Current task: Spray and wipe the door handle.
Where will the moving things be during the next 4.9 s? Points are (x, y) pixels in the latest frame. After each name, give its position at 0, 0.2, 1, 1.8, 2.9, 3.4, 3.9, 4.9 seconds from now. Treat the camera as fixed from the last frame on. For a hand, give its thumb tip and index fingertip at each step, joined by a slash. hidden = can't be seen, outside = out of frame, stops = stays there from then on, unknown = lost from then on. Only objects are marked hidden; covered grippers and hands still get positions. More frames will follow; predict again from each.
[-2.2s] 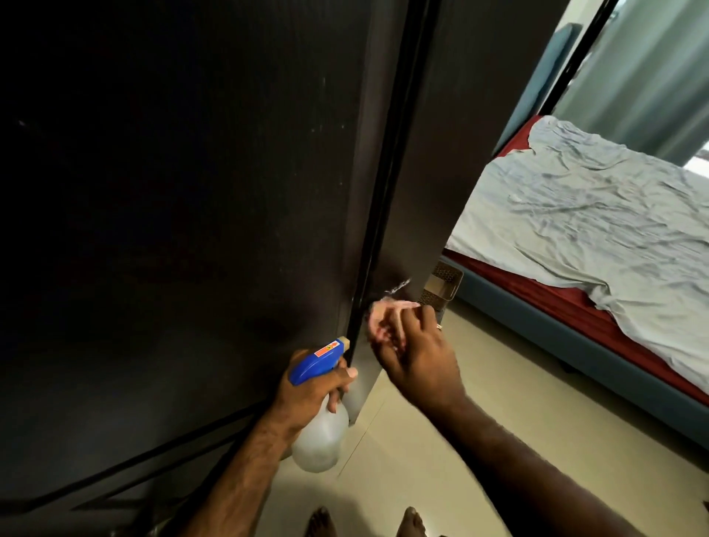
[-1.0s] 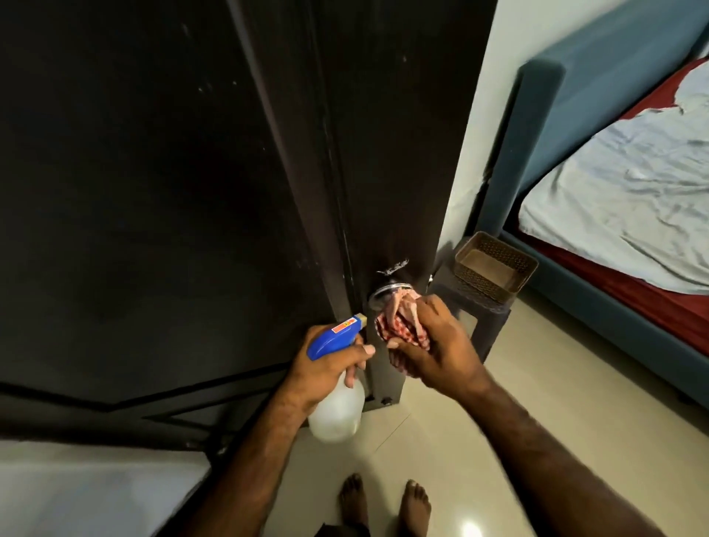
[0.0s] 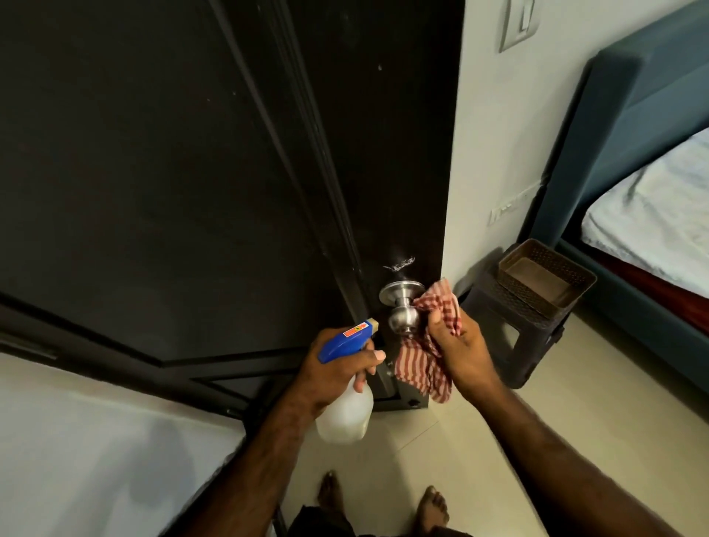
white spray bottle with blue nozzle: (346, 387) (331, 388) (333, 380) (319, 388) (329, 330) (321, 318) (330, 329) (337, 342)
red and white checkered cloth: (428, 345) (431, 332) (398, 305) (419, 312) (423, 305) (423, 297) (409, 331) (419, 316)
dark wooden door with metal knob: (216, 183) (215, 190) (211, 191) (213, 195) (261, 186) (258, 180) (251, 179) (238, 192)
left hand: (376, 354)/(372, 362) (359, 353)/(353, 362) (362, 343)/(355, 355) (346, 352)/(339, 358) (362, 313)/(357, 318) (360, 304)/(353, 304) (364, 311)/(350, 319) (367, 316)/(359, 321)
right hand: (426, 314)/(419, 311) (446, 325)/(431, 305) (399, 324)/(402, 286) (395, 334)/(419, 299) (407, 320)/(417, 312) (405, 313)/(414, 313) (426, 296)/(423, 295) (413, 329)/(416, 316)

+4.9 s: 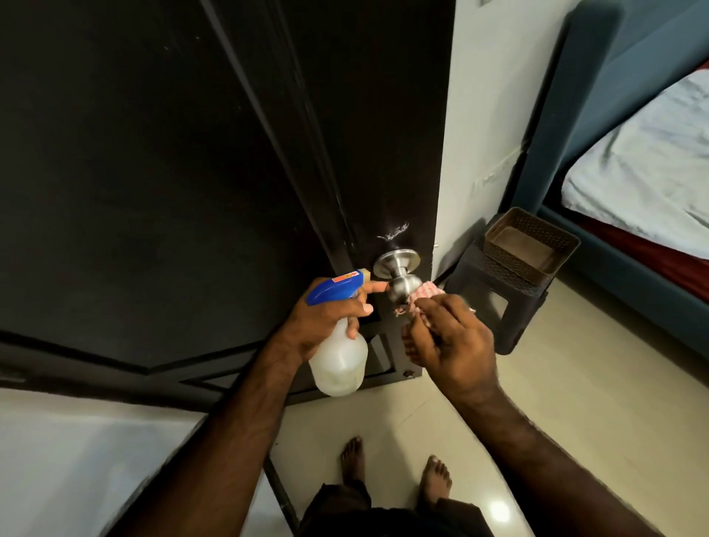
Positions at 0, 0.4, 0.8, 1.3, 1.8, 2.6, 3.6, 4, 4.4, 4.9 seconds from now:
white spray bottle with blue nozzle: (338, 338) (334, 344) (331, 350) (319, 363) (319, 354) (306, 342) (294, 329) stops
red and white checkered cloth: (422, 301) (422, 297) (455, 288) (396, 286) (393, 261) (400, 299) (392, 292) (397, 289) (417, 274) (391, 294)
dark wooden door with metal knob: (211, 183) (205, 184) (185, 176) (185, 176) (167, 166) (148, 163) (174, 173) (179, 177) (188, 173) (177, 175)
right hand: (417, 316)/(418, 301) (413, 322)/(414, 311) (478, 253)/(472, 245) (409, 266)/(404, 272) (384, 311)/(375, 265) (403, 258)/(377, 262) (400, 258)/(401, 261) (400, 257)/(407, 257) (398, 307)/(384, 281) (409, 259)/(398, 258)

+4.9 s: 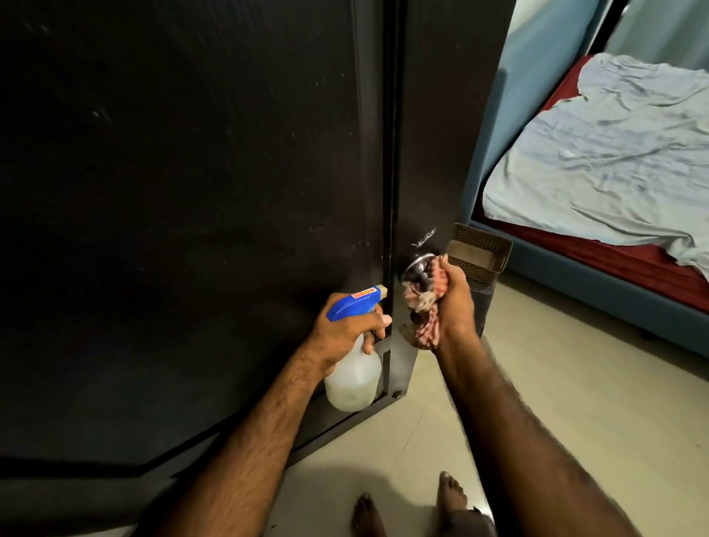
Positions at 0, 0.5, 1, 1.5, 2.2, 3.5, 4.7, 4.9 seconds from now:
white spray bottle with blue nozzle: (354, 353) (363, 349) (387, 346) (408, 345) (390, 354) (366, 347) (362, 349) (366, 343)
red and white checkered cloth: (425, 302) (434, 292) (478, 287) (427, 240) (439, 222) (357, 244) (385, 256) (357, 181)
dark wooden door with metal knob: (238, 216) (247, 217) (265, 203) (262, 190) (241, 176) (191, 179) stops
left hand: (384, 318)/(387, 303) (392, 313)/(390, 318) (415, 309)/(413, 318) (413, 299)/(412, 305) (387, 307)/(394, 320) (361, 297)/(358, 313) (360, 299)/(356, 311) (363, 295)/(357, 306)
right hand: (437, 267)/(423, 270) (418, 303)/(426, 273) (469, 278)/(481, 261) (440, 273)/(438, 247) (450, 237)/(451, 222) (376, 248)/(366, 216) (394, 266)/(387, 230) (389, 173)/(377, 146)

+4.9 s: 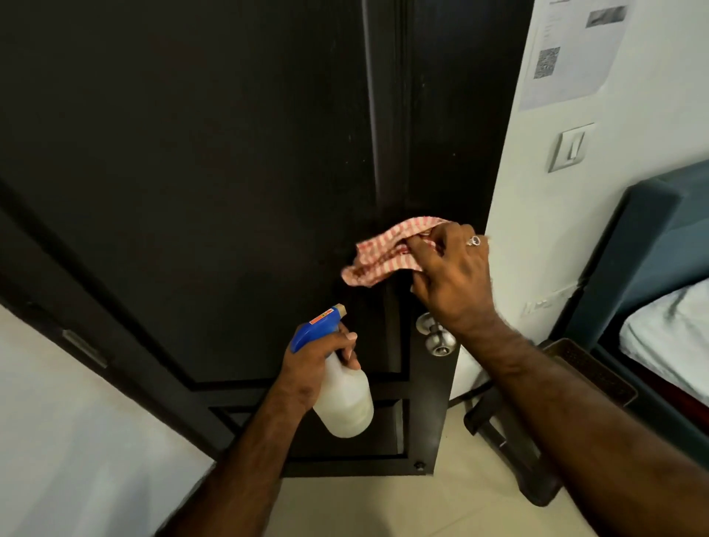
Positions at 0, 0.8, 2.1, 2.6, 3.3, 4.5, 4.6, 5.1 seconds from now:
white spray bottle with blue nozzle: (337, 375) (350, 343) (349, 350) (353, 354) (336, 340) (347, 346) (346, 347) (348, 355)
red and white checkered cloth: (390, 251) (414, 316) (425, 318) (430, 316) (436, 300) (441, 310) (436, 309) (430, 356)
dark wooden door with metal knob: (266, 216) (266, 216) (261, 209) (268, 216) (277, 224) (291, 229) stops
left hand: (354, 338)/(347, 345) (370, 303)/(369, 318) (372, 309)/(370, 323) (378, 317)/(372, 331) (367, 315)/(361, 317) (380, 324)/(369, 334) (380, 327)/(369, 335) (384, 339)/(375, 341)
right hand: (415, 254)/(420, 231) (432, 339)/(425, 300) (427, 312)/(449, 313) (427, 306)/(447, 310) (423, 340)/(419, 308) (435, 356)/(422, 329) (424, 341)/(421, 318) (451, 320)/(453, 323)

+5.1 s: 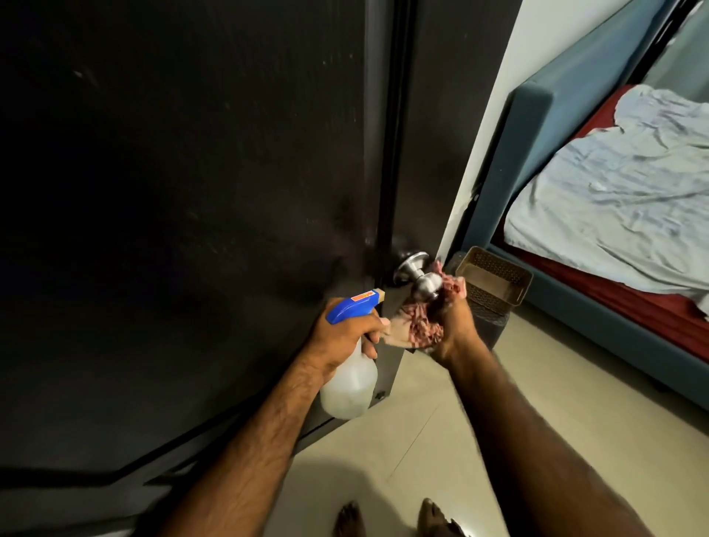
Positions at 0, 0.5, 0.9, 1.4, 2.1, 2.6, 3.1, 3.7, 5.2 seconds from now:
white spray bottle with blue nozzle: (351, 360) (380, 353) (374, 365) (375, 364) (371, 355) (372, 348) (385, 324) (357, 182) hidden
red and white checkered cloth: (423, 318) (437, 313) (429, 302) (427, 305) (408, 272) (423, 274) (406, 270) outside hidden
dark wooden door with metal knob: (227, 227) (303, 202) (314, 186) (302, 187) (296, 171) (296, 171) (296, 171) (296, 171) outside
left hand: (383, 322)/(382, 331) (405, 315)/(406, 316) (389, 324)/(384, 338) (392, 322)/(385, 333) (388, 308)/(376, 321) (381, 301)/(382, 309) (400, 265)/(400, 252) (398, 65)/(395, 45) unknown
right hand: (435, 272)/(435, 274) (451, 292)/(423, 296) (438, 269)/(404, 273) (439, 276)/(410, 275) (415, 321)/(404, 285) (431, 256)/(430, 259) (406, 298)/(404, 268) outside unknown

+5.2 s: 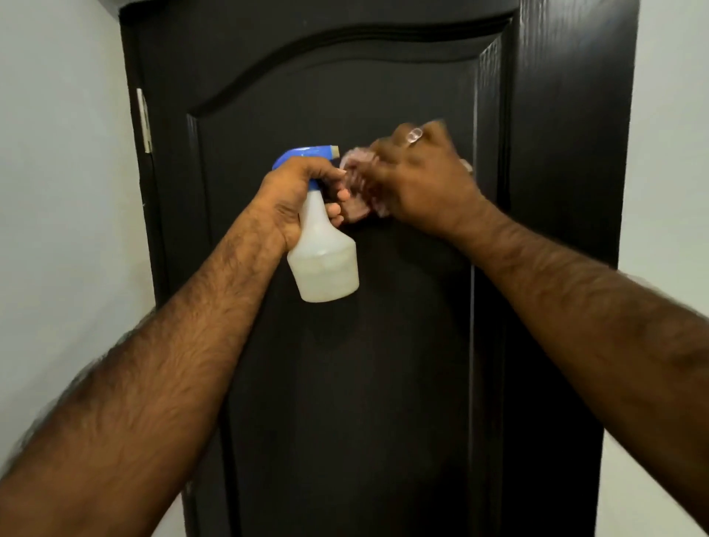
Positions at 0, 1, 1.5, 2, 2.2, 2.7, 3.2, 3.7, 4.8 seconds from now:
white spray bottle with blue nozzle: (318, 230) (391, 123) (282, 122) (227, 119) (247, 118) (287, 160) (356, 145) (393, 246) outside
red and white checkered cloth: (363, 183) outside outside outside outside (373, 134) (446, 51) (469, 163) outside
dark wooden door with metal knob: (371, 321) (382, 251) (364, 231) (350, 221) (342, 227) (348, 244) (350, 253) (346, 321) (376, 387)
left hand: (342, 180)/(346, 186) (422, 70)/(417, 76) (301, 76)/(304, 81) (241, 77)/(246, 82) (261, 75)/(266, 80) (308, 109)/(308, 112) (383, 86)/(383, 92) (426, 200)/(427, 203) outside
right hand: (382, 186)/(371, 150) (489, 4)/outside (344, 8)/outside (290, 14)/outside (313, 15)/outside (398, 137)/(383, 116) (461, 64)/(471, 35) (480, 184)/(492, 150) outside

